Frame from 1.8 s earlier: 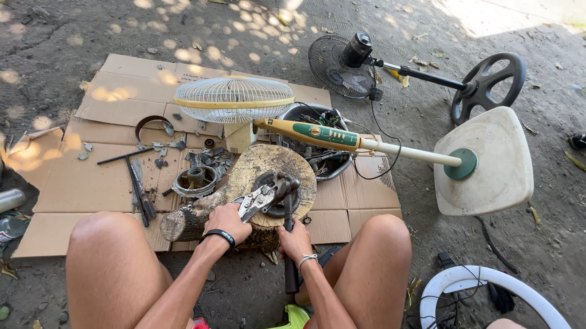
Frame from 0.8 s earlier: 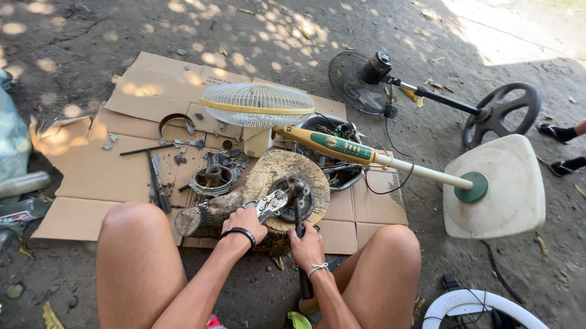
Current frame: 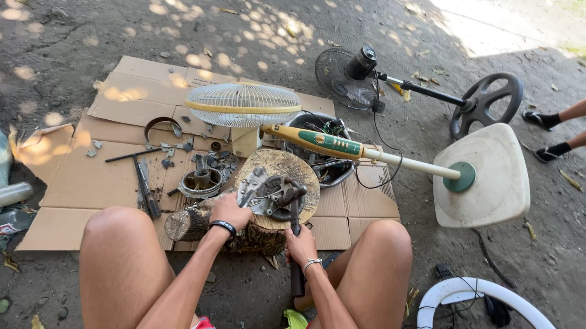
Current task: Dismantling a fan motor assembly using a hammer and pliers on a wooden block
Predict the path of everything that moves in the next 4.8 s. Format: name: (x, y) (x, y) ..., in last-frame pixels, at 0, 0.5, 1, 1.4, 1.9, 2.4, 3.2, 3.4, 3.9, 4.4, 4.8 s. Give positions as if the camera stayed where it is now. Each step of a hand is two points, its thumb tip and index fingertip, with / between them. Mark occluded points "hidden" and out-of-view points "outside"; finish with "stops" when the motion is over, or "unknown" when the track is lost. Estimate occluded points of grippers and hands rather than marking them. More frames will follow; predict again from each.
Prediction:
ball-peen hammer with dark handle: (295, 223) (294, 225) (295, 223) (294, 224) (294, 224) (294, 225) (325, 198) (305, 217) (291, 235) (307, 216) (294, 239)
silver locking pliers: (249, 187) (243, 187) (251, 185) (234, 179) (245, 166) (247, 180) stops
cast metal motor bracket: (267, 200) (267, 200) (267, 200) (267, 200) (267, 200) (281, 184) (270, 200) (270, 197) (270, 201) (271, 196) (268, 201)
left hand: (247, 214)/(244, 209) (244, 208)/(233, 196) (245, 204)/(239, 196) (238, 196)/(231, 191) (244, 175)/(240, 175) (255, 179)/(253, 174) (262, 213)/(254, 220) (261, 212)/(256, 221) (261, 221)/(258, 221) (264, 216)/(260, 222) (265, 220)/(261, 226)
right hand: (288, 231)/(289, 235) (286, 232)/(291, 232) (287, 231)/(292, 231) (287, 231)/(291, 232) (287, 229)/(288, 233) (287, 231)/(288, 235) (308, 202)/(308, 209) (294, 217)/(295, 225) (286, 241)/(287, 248) (293, 219)/(294, 225) (289, 238)/(286, 246)

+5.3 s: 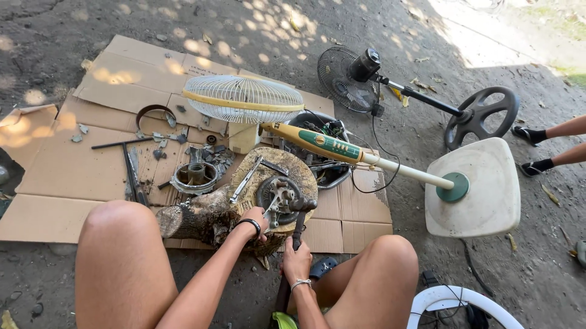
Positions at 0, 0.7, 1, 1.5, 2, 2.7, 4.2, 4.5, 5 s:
cast metal motor bracket: (277, 203) (265, 195) (263, 200) (260, 198) (268, 200) (261, 197) (268, 195) (272, 197) (276, 198)
left hand: (265, 222)/(262, 220) (243, 211)/(248, 187) (259, 218)/(241, 207) (255, 218)/(243, 207) (268, 215)/(261, 205) (259, 196)/(262, 200) (270, 211)/(257, 226) (271, 213)/(263, 221) (270, 219)/(265, 222)

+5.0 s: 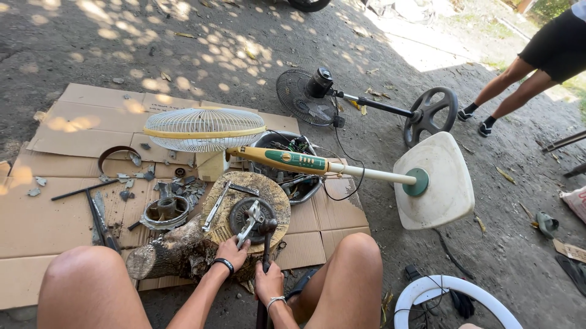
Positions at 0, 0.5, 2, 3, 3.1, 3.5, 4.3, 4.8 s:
cast metal motor bracket: (251, 220) (248, 222) (250, 224) (249, 228) stops
left hand: (247, 243)/(244, 247) (249, 236)/(243, 248) (243, 249)/(243, 253) (243, 243)/(225, 242) (240, 247)/(222, 240) (235, 250)/(223, 237) (240, 248)/(245, 224) (224, 235)/(228, 222)
right hand: (261, 264)/(262, 268) (264, 257)/(263, 266) (266, 257)/(264, 271) (262, 260)/(260, 271) (263, 259)/(261, 270) (269, 256)/(267, 266) (264, 254)/(267, 256) (261, 250)/(261, 258)

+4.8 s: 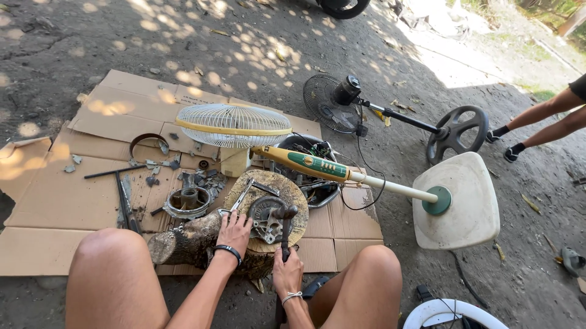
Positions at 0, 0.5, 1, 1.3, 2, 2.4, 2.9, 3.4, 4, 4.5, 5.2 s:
ball-peen hammer with dark handle: (285, 249) (315, 225) (291, 247) (289, 245) (286, 245) (318, 228) (283, 253) (318, 225) (294, 247) (320, 225) (293, 246)
right hand: (280, 250)/(278, 258) (303, 226)/(301, 233) (284, 252)/(280, 262) (282, 252)/(281, 260) (275, 256)/(277, 266) (301, 229)/(299, 238) (278, 260)/(278, 268) (302, 229)/(306, 235) (287, 260)/(290, 267) (309, 230)/(312, 235) (284, 259)/(285, 265)

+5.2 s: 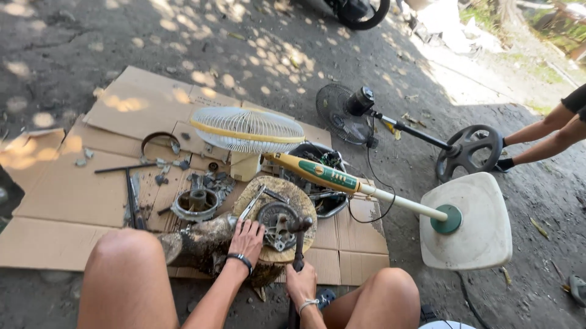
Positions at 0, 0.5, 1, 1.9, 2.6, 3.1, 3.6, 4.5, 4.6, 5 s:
ball-peen hammer with dark handle: (299, 257) (297, 260) (294, 257) (286, 257) (285, 266) (286, 266) (280, 267) (283, 250) (276, 261) (284, 266)
cast metal motor bracket: (277, 235) (276, 234) (277, 218) (261, 221) (257, 215) (257, 216) (262, 215) (250, 213) stops
left hand: (254, 242)/(258, 227) (253, 225)/(242, 199) (271, 207)/(268, 203) (276, 209)/(260, 225) (271, 204)/(261, 222) (268, 202)/(259, 221) (272, 204)/(269, 218) (257, 204)/(254, 219) stops
right hand: (289, 269)/(290, 276) (288, 269)/(288, 276) (285, 265)/(284, 272) (274, 260)/(275, 267) (274, 273)/(277, 279) (277, 273)/(280, 283) (271, 272)/(274, 282) (272, 257)/(272, 268) (271, 269)/(271, 280) (278, 277)/(279, 285)

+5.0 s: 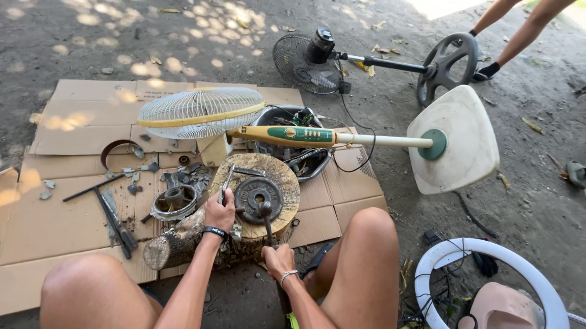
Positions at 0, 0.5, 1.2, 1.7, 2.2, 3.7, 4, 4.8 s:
ball-peen hammer with dark handle: (270, 241) (271, 219) (272, 240) (274, 220) (264, 251) (273, 221) (271, 225) (269, 233)
cast metal motor bracket: (224, 202) (229, 200) (235, 203) (229, 202) (225, 203) (204, 203) (206, 199) (225, 197)
left hand: (229, 189)/(228, 207) (233, 189)/(236, 202) (238, 190)/(240, 203) (232, 191)/(235, 206) (232, 192)/(234, 203) (217, 188)/(216, 206) (221, 188)/(217, 203) (241, 188)/(232, 201)
right hand: (266, 253)/(269, 261) (262, 235)/(262, 243) (267, 251)/(268, 259) (261, 232)/(262, 242) (263, 262)/(265, 270) (264, 227)/(266, 237) (266, 234)/(268, 242) (263, 241)/(263, 250)

